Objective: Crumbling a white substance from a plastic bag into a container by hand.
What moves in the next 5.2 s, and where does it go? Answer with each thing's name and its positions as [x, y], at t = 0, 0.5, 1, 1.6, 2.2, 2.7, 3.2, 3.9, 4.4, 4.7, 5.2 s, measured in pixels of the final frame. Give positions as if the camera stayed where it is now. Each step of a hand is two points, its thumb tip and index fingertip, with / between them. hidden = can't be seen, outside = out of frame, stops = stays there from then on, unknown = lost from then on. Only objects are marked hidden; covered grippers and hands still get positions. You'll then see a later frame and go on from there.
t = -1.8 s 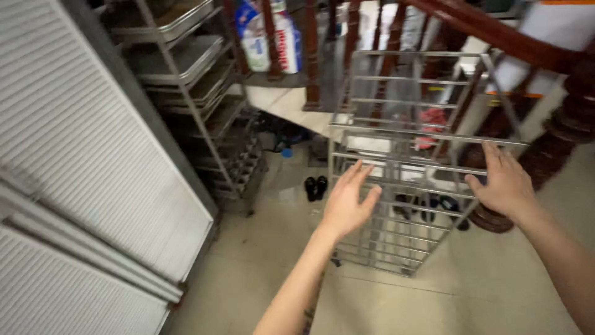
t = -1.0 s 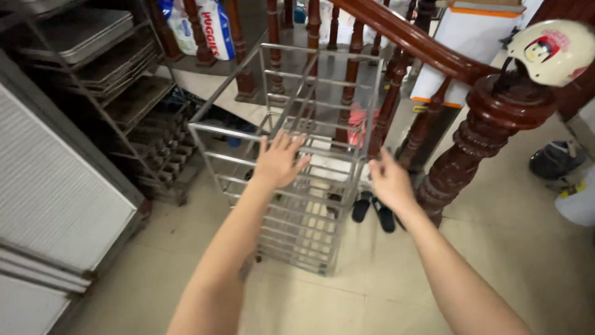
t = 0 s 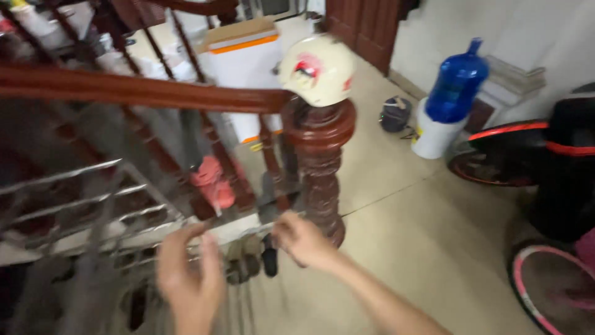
left hand: [209, 242]/[205, 229] [311, 160]/[311, 159] [270, 131]/[280, 139] [270, 150]/[274, 147] [297, 147]/[295, 158] [329, 132]/[320, 126] [332, 132]/[331, 140] [367, 100]/[368, 103] [350, 114]/[354, 111] [384, 102]/[383, 101] [370, 130]/[370, 131]
right hand: [279, 231]/[278, 231] [404, 164]/[402, 167] [467, 155]/[468, 161] [483, 152]/[479, 156] [525, 149]/[518, 155] [523, 146]/[528, 153] [538, 111]/[552, 121] [569, 87]/[579, 98] outside outside [581, 106]/[574, 113]

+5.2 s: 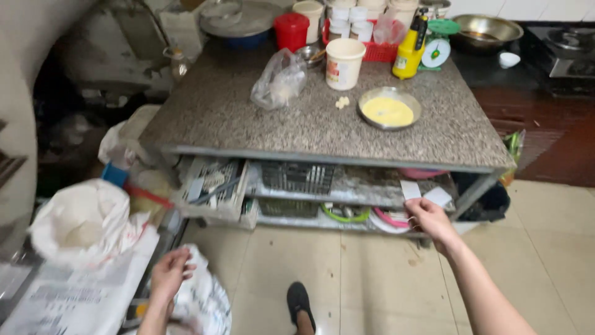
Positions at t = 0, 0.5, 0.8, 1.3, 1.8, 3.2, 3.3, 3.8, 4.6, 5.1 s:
clear plastic bag of white shreds: [279, 81] [279, 81] [279, 81] [299, 127] [309, 128] [341, 159] [341, 160] [328, 169] stops
white plastic tub with red label: [344, 64] [344, 64] [344, 64] [388, 111] [390, 114] [424, 103] [424, 103] [424, 103] [415, 122] [412, 143]
handful of white shreds: hidden hidden hidden hidden hidden [354, 154] [348, 157] [376, 142] [473, 133] [434, 130]
left hand: [185, 255]/[188, 251] [223, 238]/[224, 230] [253, 219]/[256, 213] [277, 195]/[271, 188] [337, 209]/[341, 193] [326, 185]/[330, 171] [329, 181]/[330, 170] [301, 182]/[309, 165] [416, 148]/[420, 143] [429, 125]/[433, 116]
right hand: [410, 204]/[405, 209] [420, 204]/[422, 205] [462, 206]/[479, 207] [394, 147]/[409, 126] [396, 152]/[401, 148] [356, 151]/[354, 153] [348, 149]/[350, 151] [379, 127]/[368, 133] [491, 121]/[471, 119] [444, 119]/[431, 120]

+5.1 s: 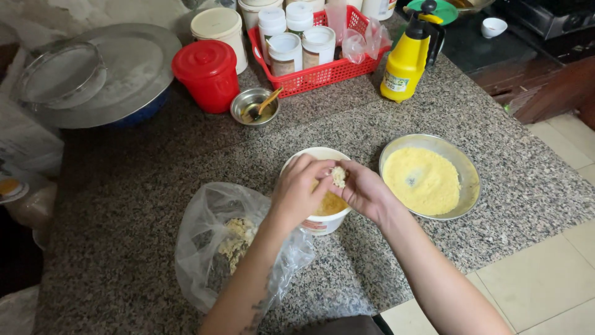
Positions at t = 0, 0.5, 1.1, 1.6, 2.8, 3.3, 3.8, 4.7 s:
left hand: [332, 178]/[333, 165] [318, 162]/[322, 159] [318, 166]/[319, 163] [318, 168]/[319, 167] [309, 171]/[312, 173] [320, 174]/[320, 175] [313, 169]/[314, 172] [316, 173]/[315, 174]
right hand: [346, 161]/[332, 164] [336, 163]/[328, 162] [332, 166]/[329, 169] [328, 172]/[325, 171] [325, 172]/[325, 172] [327, 175]/[320, 161] [325, 177]/[323, 176] [328, 176]/[326, 174]

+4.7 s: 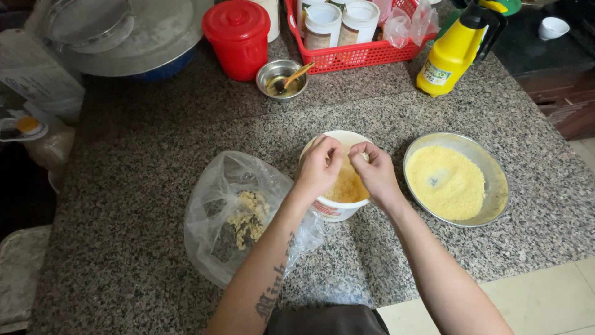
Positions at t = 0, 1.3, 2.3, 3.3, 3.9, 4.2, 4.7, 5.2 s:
left hand: [340, 152]/[339, 153] [336, 147]/[335, 149] [340, 154]/[338, 156] [338, 155]/[341, 147] [338, 150]/[342, 149] [329, 144]/[333, 144] [339, 149]/[340, 151] [341, 153]/[340, 154]
right hand: [352, 156]/[350, 154] [355, 148]/[350, 153] [353, 149]/[349, 153] [355, 149]/[358, 135] [349, 152]/[344, 153] stops

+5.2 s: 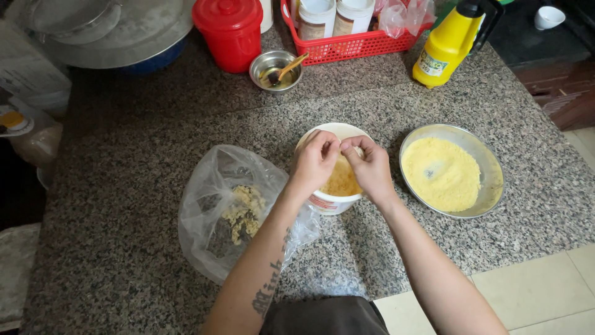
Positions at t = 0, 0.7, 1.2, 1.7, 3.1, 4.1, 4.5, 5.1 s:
left hand: [337, 145]/[336, 147] [342, 146]/[339, 148] [343, 144]/[339, 140] [339, 145]/[338, 146] [336, 141]/[336, 141] [339, 143]/[338, 144] [320, 134]/[325, 137] [339, 143]/[339, 144]
right hand: [343, 143]/[341, 147] [347, 143]/[344, 146] [348, 143]/[344, 146] [348, 144]/[345, 148] [356, 147]/[350, 133] [340, 147]/[339, 151] [357, 140]/[352, 144] [349, 146]/[346, 149]

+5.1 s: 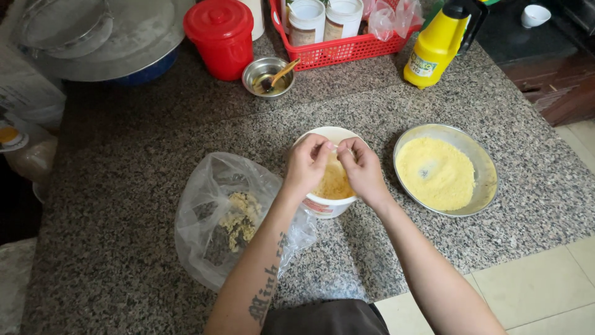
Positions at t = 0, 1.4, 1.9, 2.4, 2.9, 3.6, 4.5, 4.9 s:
left hand: [331, 145]/[331, 146] [315, 137]/[318, 138] [332, 147]/[331, 148] [323, 140]/[327, 144] [312, 135]/[316, 139] [328, 142]/[330, 142] [323, 138]/[325, 140] [323, 140]/[325, 146]
right hand: [342, 148]/[338, 151] [348, 141]/[344, 146] [343, 142]/[341, 146] [340, 143]/[341, 135] [346, 143]/[341, 147] [347, 150]/[341, 134] [345, 143]/[341, 146] [357, 137]/[342, 139]

